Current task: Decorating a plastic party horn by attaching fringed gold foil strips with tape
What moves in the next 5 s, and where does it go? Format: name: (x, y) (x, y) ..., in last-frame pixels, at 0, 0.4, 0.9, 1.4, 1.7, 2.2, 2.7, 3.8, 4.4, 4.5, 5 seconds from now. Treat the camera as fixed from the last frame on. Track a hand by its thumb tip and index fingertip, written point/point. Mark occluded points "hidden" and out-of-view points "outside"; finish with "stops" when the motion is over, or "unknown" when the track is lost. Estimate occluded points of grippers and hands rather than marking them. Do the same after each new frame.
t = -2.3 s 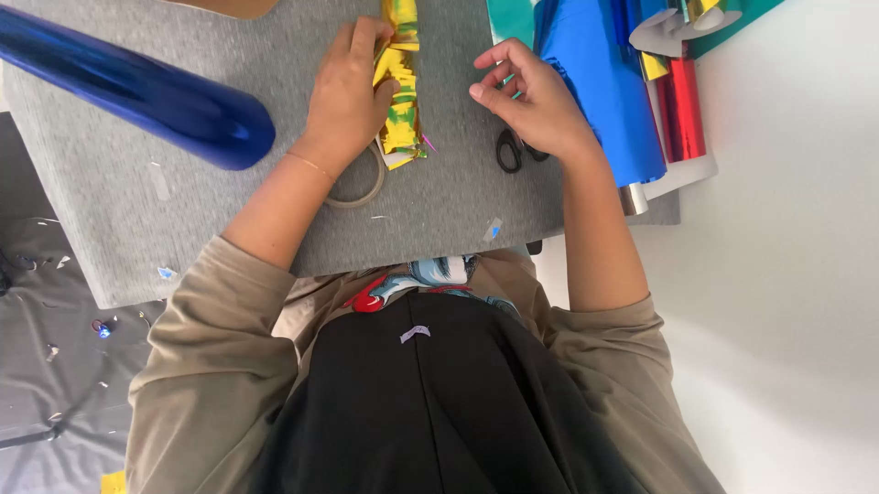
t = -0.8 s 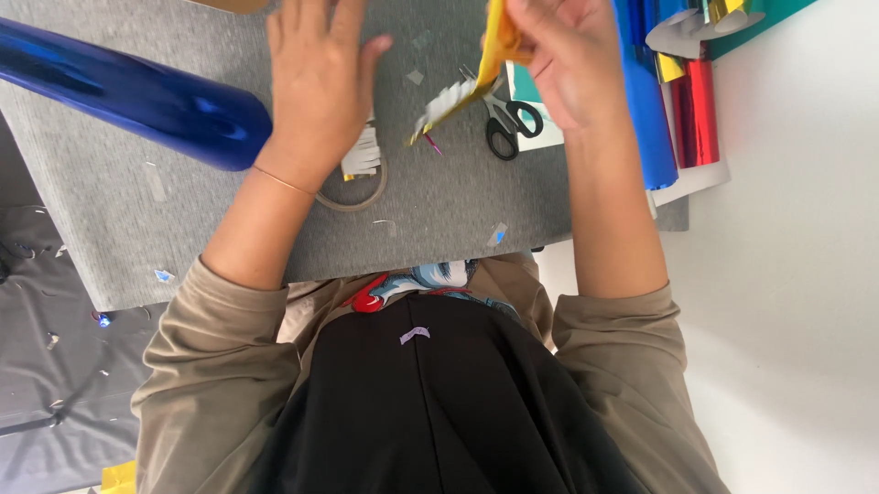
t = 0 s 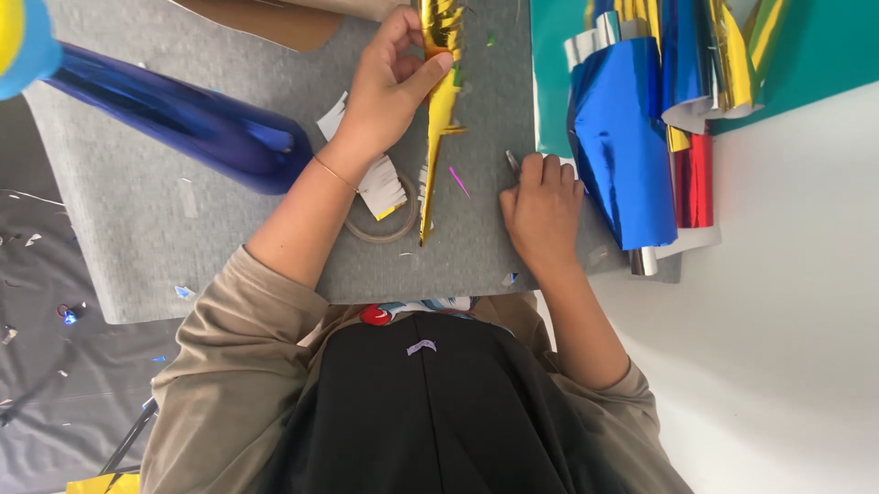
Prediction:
fringed gold foil strip: (442, 96) (427, 88) (437, 57) (433, 57) (442, 61) outside outside outside outside outside outside
black-handled scissors: (515, 165) (521, 64) (464, 55) (466, 50) (502, 46) (602, 18) (616, 71) (667, 7) (602, 45) (603, 50) (643, 80)
left hand: (450, 55)/(438, 42) (421, 23)/(418, 34) (422, 30)/(414, 33) (425, 33)/(425, 37) (427, 37)/(431, 39) outside outside outside outside outside outside
right hand: (523, 188)/(532, 177) (527, 42)/(516, 34) (458, 47)/(454, 33) (450, 50)/(439, 24) (475, 25)/outside outside outside outside outside outside (576, 6)/outside

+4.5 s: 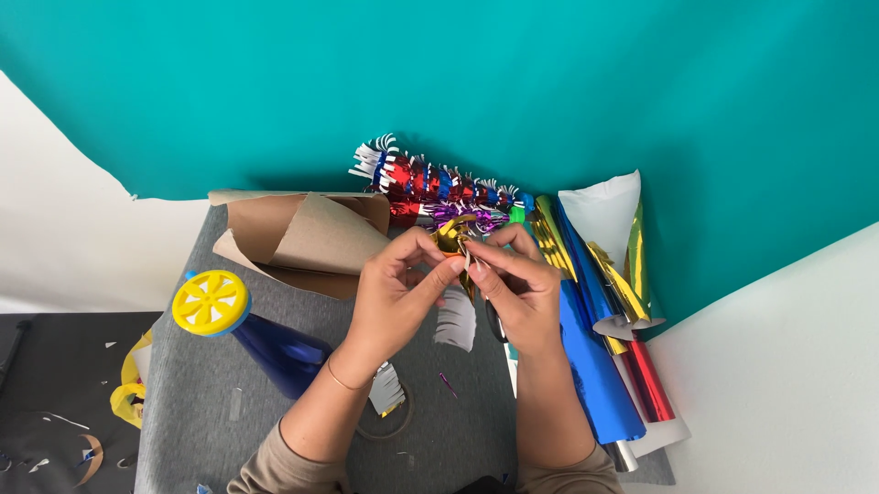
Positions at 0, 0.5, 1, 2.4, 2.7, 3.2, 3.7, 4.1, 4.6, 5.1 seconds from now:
fringed gold foil strip: (456, 246) (467, 259) (467, 258) (450, 239) (453, 239) (455, 245) (463, 248) (461, 251) (461, 258) (472, 255)
black-handled scissors: (489, 302) (511, 314) (524, 308) (499, 277) (514, 300) (504, 285) (500, 308) (508, 291) (492, 300) (499, 306)
left hand: (461, 263)/(446, 266) (468, 269)/(450, 274) (458, 264)/(449, 272) (463, 263)/(454, 275) (458, 259)/(450, 271) (455, 254)/(449, 268) (465, 258)/(458, 274) (457, 255)/(452, 271) (466, 269)/(459, 283) (470, 269)/(462, 284)
right hand: (472, 265)/(470, 240) (485, 279)/(489, 217) (506, 269)/(508, 203) (473, 261)/(472, 238) (496, 267)/(503, 219) (475, 265)/(475, 240) (478, 272)/(479, 231) (491, 249)/(496, 211) (475, 258)/(469, 228) (474, 262)/(467, 222)

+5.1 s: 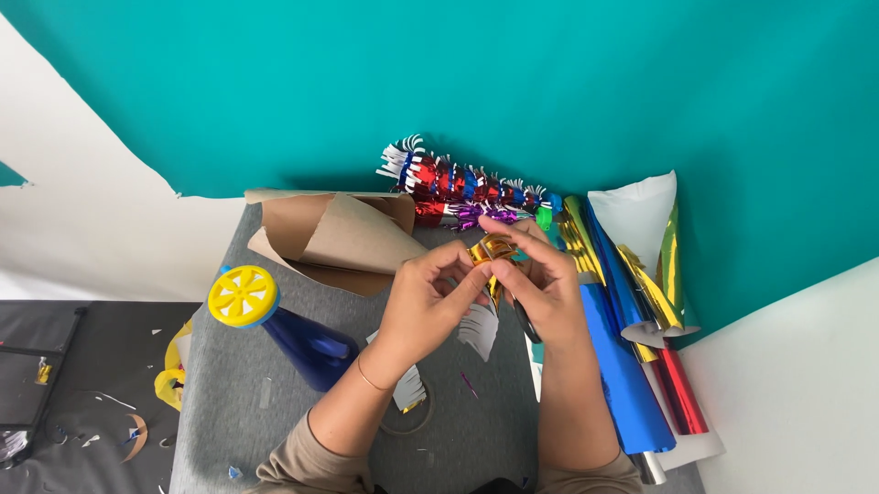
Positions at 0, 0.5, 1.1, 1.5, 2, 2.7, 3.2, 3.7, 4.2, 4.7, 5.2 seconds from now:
fringed gold foil strip: (493, 255) (454, 229) (458, 215) (461, 212) (462, 222) (453, 217) (462, 215) (461, 219) (472, 215) (460, 222) (469, 224)
black-handled scissors: (519, 307) (508, 278) (488, 282) (485, 284) (494, 272) (488, 279) (505, 288) (525, 271) (496, 290) (516, 277) (513, 279)
left hand: (490, 269)/(482, 284) (434, 213)/(444, 208) (452, 230)/(447, 217) (459, 229)/(458, 231) (462, 234)/(459, 240) (458, 229)/(455, 238) (465, 235)/(461, 244) (459, 232)/(456, 240) (462, 238)/(464, 245) (458, 240)/(453, 243) (467, 243)/(462, 248)
right hand: (494, 262)/(489, 222) (483, 249)/(474, 200) (475, 240)/(478, 216) (474, 245)/(473, 226) (491, 230)/(493, 209) (476, 241)/(478, 217) (487, 257)/(484, 217) (516, 235)/(516, 196) (480, 254)/(479, 216) (511, 236)/(516, 209) (506, 237)/(508, 210)

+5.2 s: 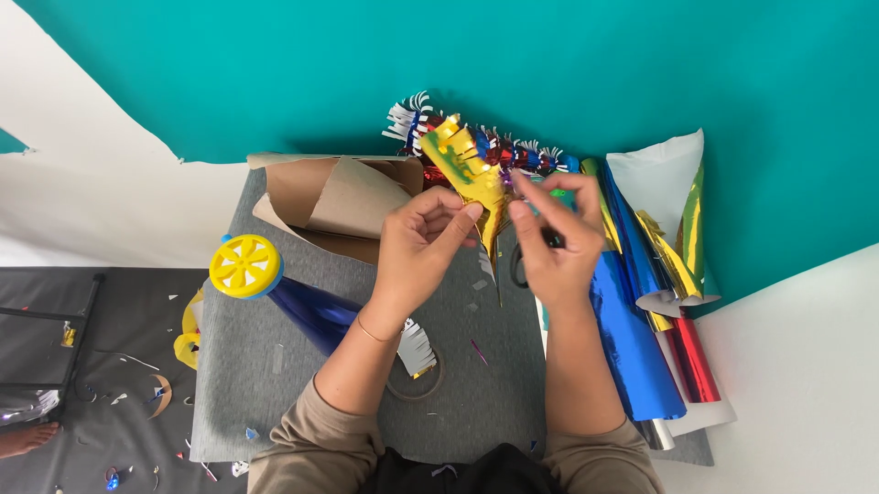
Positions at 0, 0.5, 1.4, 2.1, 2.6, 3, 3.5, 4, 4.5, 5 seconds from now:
fringed gold foil strip: (481, 189) (479, 188) (476, 192) (480, 191) (479, 191) (467, 180) (455, 171) (428, 165) (449, 176) (442, 178)
black-handled scissors: (527, 247) (509, 263) (520, 263) (524, 247) (518, 262) (523, 253) (573, 208) (572, 211) (509, 229) (549, 203)
left hand: (479, 209)/(473, 215) (472, 203)/(474, 209) (476, 208)/(475, 211) (479, 209)/(475, 217) (475, 206)/(475, 217) (462, 195)/(464, 207) (450, 184)/(450, 197) (442, 183)/(443, 190) (465, 201)/(462, 215) (451, 193)/(454, 198)
right hand: (521, 203)/(524, 173) (497, 224)/(492, 200) (501, 231)/(492, 193) (517, 201)/(523, 173) (500, 227)/(496, 182) (517, 221)/(498, 186) (594, 171)/(566, 162) (559, 202)/(551, 165) (503, 231)/(485, 191) (550, 208)/(532, 159)

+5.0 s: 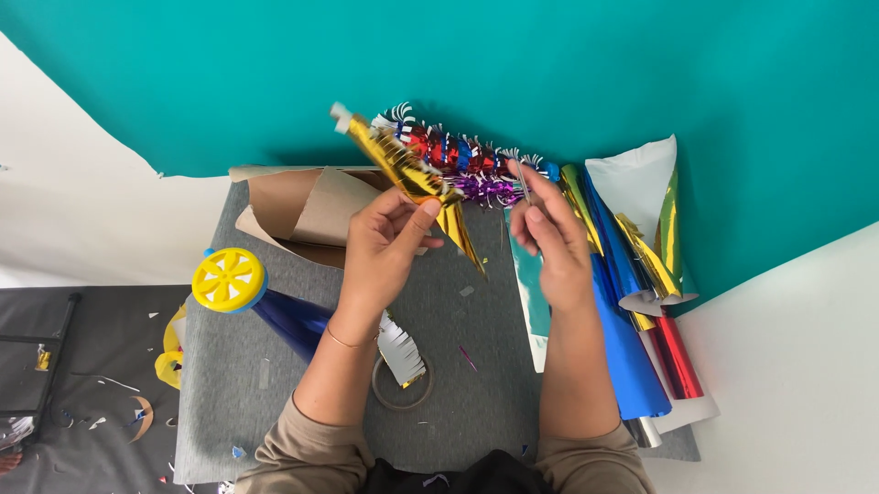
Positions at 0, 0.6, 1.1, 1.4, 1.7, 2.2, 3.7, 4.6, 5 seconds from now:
fringed gold foil strip: (426, 187) (426, 186) (430, 186) (441, 187) (470, 252) (481, 322) (471, 332) (464, 326) (464, 330)
black-handled scissors: (530, 209) (473, 239) (471, 226) (482, 244) (506, 291) (530, 361) (527, 370) (513, 390) (502, 390)
left hand: (435, 201)/(438, 206) (429, 201)/(427, 169) (423, 200)/(429, 181) (458, 223)/(435, 206) (475, 276)/(452, 265) (487, 335)/(473, 341) (484, 355)/(476, 360) (455, 341)/(467, 350) (455, 348)/(465, 361)
right hand: (531, 213)/(513, 166) (486, 248)/(461, 202) (484, 238)/(462, 204) (485, 250)/(466, 218) (504, 296)/(482, 264) (517, 351)/(499, 324) (529, 369)/(517, 318) (512, 383)/(493, 347) (500, 379)/(485, 353)

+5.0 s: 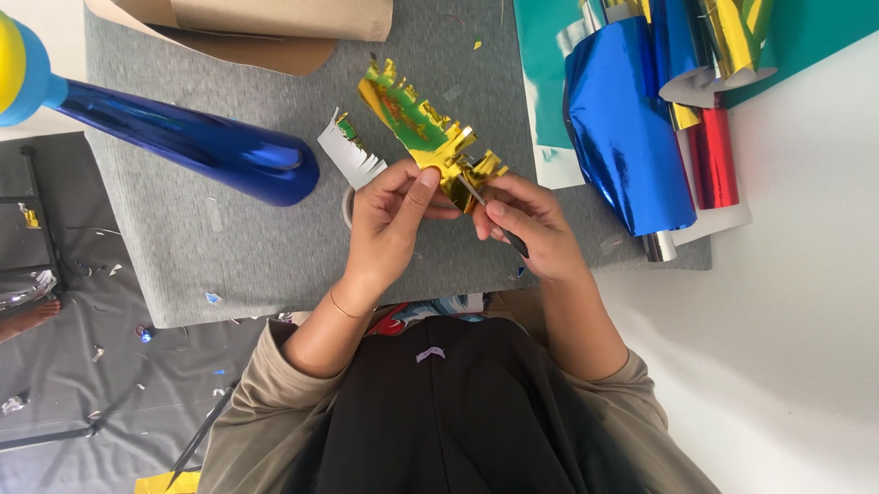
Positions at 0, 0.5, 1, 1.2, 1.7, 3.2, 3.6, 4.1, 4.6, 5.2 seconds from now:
fringed gold foil strip: (442, 148) (432, 165) (438, 167) (432, 168) (432, 168) (437, 174) (431, 176) (436, 178) (428, 183) (412, 167)
black-handled scissors: (494, 220) (530, 206) (513, 210) (525, 216) (479, 221) (475, 223) (496, 206) (519, 211) (491, 246) (509, 241)
left hand: (429, 173)/(444, 189) (448, 192)/(438, 197) (449, 193)/(442, 197) (430, 186)/(429, 185) (430, 183)/(431, 173) (450, 204)/(436, 199) (438, 201)/(422, 201) (446, 207)/(430, 207) (437, 205)/(428, 196) (439, 204)/(429, 204)
right hand: (491, 207)/(473, 177) (507, 177)/(499, 142) (490, 196)/(476, 160) (511, 204)/(492, 167) (487, 224)/(468, 187) (472, 213)/(462, 188) (499, 204)/(495, 150) (495, 191)/(484, 161) (471, 221)/(458, 189) (490, 217)/(490, 154)

